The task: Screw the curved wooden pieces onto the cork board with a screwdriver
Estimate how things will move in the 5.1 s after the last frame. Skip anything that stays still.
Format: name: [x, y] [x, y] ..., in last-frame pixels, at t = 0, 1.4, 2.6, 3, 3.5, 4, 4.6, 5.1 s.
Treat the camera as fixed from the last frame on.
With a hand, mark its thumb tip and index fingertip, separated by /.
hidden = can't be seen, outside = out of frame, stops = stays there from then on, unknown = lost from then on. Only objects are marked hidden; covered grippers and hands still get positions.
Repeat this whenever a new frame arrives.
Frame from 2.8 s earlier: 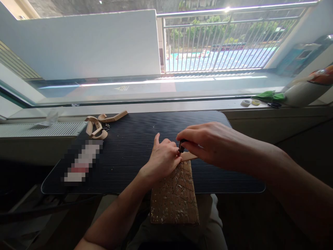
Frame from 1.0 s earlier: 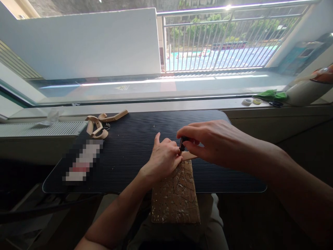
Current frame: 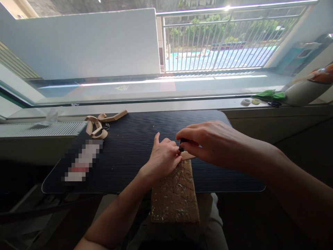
left hand: [182, 155]/[182, 155] [182, 155]/[182, 155] [183, 158]/[180, 158] [183, 157]/[182, 155] [183, 157]/[182, 155] [183, 159]/[182, 156] [183, 158]/[181, 157] [178, 159]/[179, 145]

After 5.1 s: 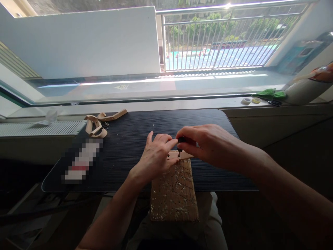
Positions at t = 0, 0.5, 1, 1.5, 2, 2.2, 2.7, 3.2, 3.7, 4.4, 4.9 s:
brown rectangular cork board: [174, 185] [173, 186] [173, 191] [174, 220] [179, 245] [177, 247] outside outside outside stops
black-handled screwdriver: [180, 146] [179, 146] [183, 156] [192, 211] outside outside outside outside outside outside hidden
curved light wooden piece: [180, 156] [176, 156] [174, 164] [175, 184] [175, 206] [174, 209] [189, 233] [191, 223] [192, 219] [189, 219] [188, 217]
left hand: [178, 158]/[179, 144] [170, 164]/[163, 142] [168, 172]/[166, 156] [169, 192]/[165, 170] [168, 213]/[163, 190] [167, 216]/[161, 192] outside/[182, 231] [177, 230]/[179, 219] [179, 227]/[183, 210] [181, 230]/[185, 211] [181, 230]/[186, 209]
right hand: [182, 144]/[178, 142] [182, 143]/[176, 136] [185, 152]/[181, 141] [196, 214]/[190, 193] outside outside outside outside outside outside outside

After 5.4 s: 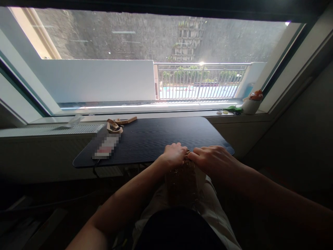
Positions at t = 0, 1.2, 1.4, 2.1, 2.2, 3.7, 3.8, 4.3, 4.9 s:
brown rectangular cork board: [182, 181] [182, 180] [183, 180] [181, 180] [181, 180] [182, 147] stops
black-handled screwdriver: hidden hidden hidden [192, 161] [192, 161] [169, 129] stops
curved light wooden piece: [187, 156] [186, 156] [183, 158] [183, 161] [184, 161] [165, 140] [168, 139] [169, 138] [168, 141]
left hand: [184, 161]/[186, 154] [185, 163]/[184, 156] [182, 171]/[183, 149] [165, 173]/[161, 164] [170, 176]/[165, 166] [161, 138]/[159, 131] [164, 141]/[162, 135] [159, 132]/[161, 122] [169, 146]/[167, 140]
right hand: [196, 159]/[194, 161] [193, 160]/[193, 162] [197, 162]/[196, 163] [196, 161]/[195, 162] [196, 161]/[194, 161] [167, 128]/[168, 124] stops

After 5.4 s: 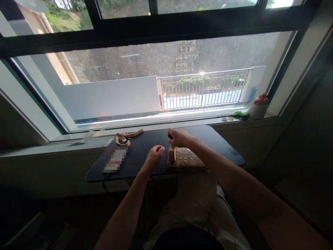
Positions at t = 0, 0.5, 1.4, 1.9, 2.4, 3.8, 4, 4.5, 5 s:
brown rectangular cork board: [186, 158] [191, 160] [196, 159] [196, 158] [182, 148] stops
black-handled screwdriver: [171, 140] [175, 139] hidden hidden hidden [187, 165] [187, 170] stops
curved light wooden piece: [172, 154] [176, 156] [181, 154] [181, 151] [171, 143] [176, 158] stops
left hand: [167, 149]/[166, 150] [179, 149]/[175, 156] [188, 154]/[182, 153] [184, 147]/[181, 150] [174, 149]/[171, 143] [178, 161]/[173, 152] stops
right hand: [169, 140]/[169, 137] [174, 141]/[173, 138] [178, 140]/[177, 138] [179, 139]/[178, 136] [173, 143]/[172, 140] [189, 168]/[187, 166] [189, 172]/[186, 166] stops

